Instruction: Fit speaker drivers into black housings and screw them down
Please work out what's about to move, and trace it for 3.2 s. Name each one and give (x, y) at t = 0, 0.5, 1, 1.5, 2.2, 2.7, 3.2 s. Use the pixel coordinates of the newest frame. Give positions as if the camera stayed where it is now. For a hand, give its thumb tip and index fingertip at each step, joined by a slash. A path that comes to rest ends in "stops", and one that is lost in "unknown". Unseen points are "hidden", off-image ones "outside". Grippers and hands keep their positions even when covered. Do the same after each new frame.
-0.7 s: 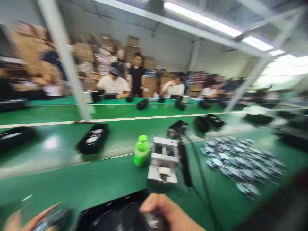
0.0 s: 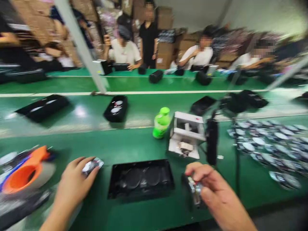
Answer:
round speaker driver with red wire: (92, 167) (119, 177) (132, 180) (133, 179) (131, 178) (131, 175) (131, 174)
round speaker driver with red wire: (193, 189) (156, 179) (153, 175) (150, 175) stops
left hand: (100, 161)/(98, 157) (101, 189)/(119, 176) (125, 185)/(140, 183) (130, 182)/(137, 179) (132, 180)/(135, 177) (131, 178)/(135, 176) (132, 176)/(136, 174)
right hand: (202, 190)/(195, 183) (161, 185)/(156, 180) (157, 183)/(149, 175) (150, 181)/(149, 172) (152, 180)/(147, 174) stops

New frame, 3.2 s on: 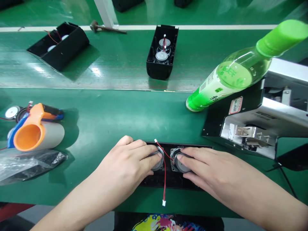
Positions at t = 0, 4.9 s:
round speaker driver with red wire: (180, 160) (200, 171)
black electric screwdriver: (295, 156) outside
left hand: (158, 164)/(163, 158) (197, 178)/(194, 164)

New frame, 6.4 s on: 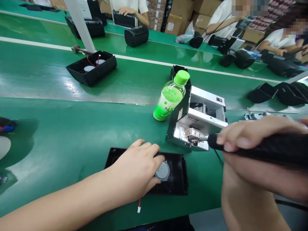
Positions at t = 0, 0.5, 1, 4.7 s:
black electric screwdriver: hidden hidden (218, 196) (163, 181)
left hand: (159, 179)/(160, 162) (161, 181)/(162, 161) (157, 179)/(158, 164) (158, 198)/(169, 185)

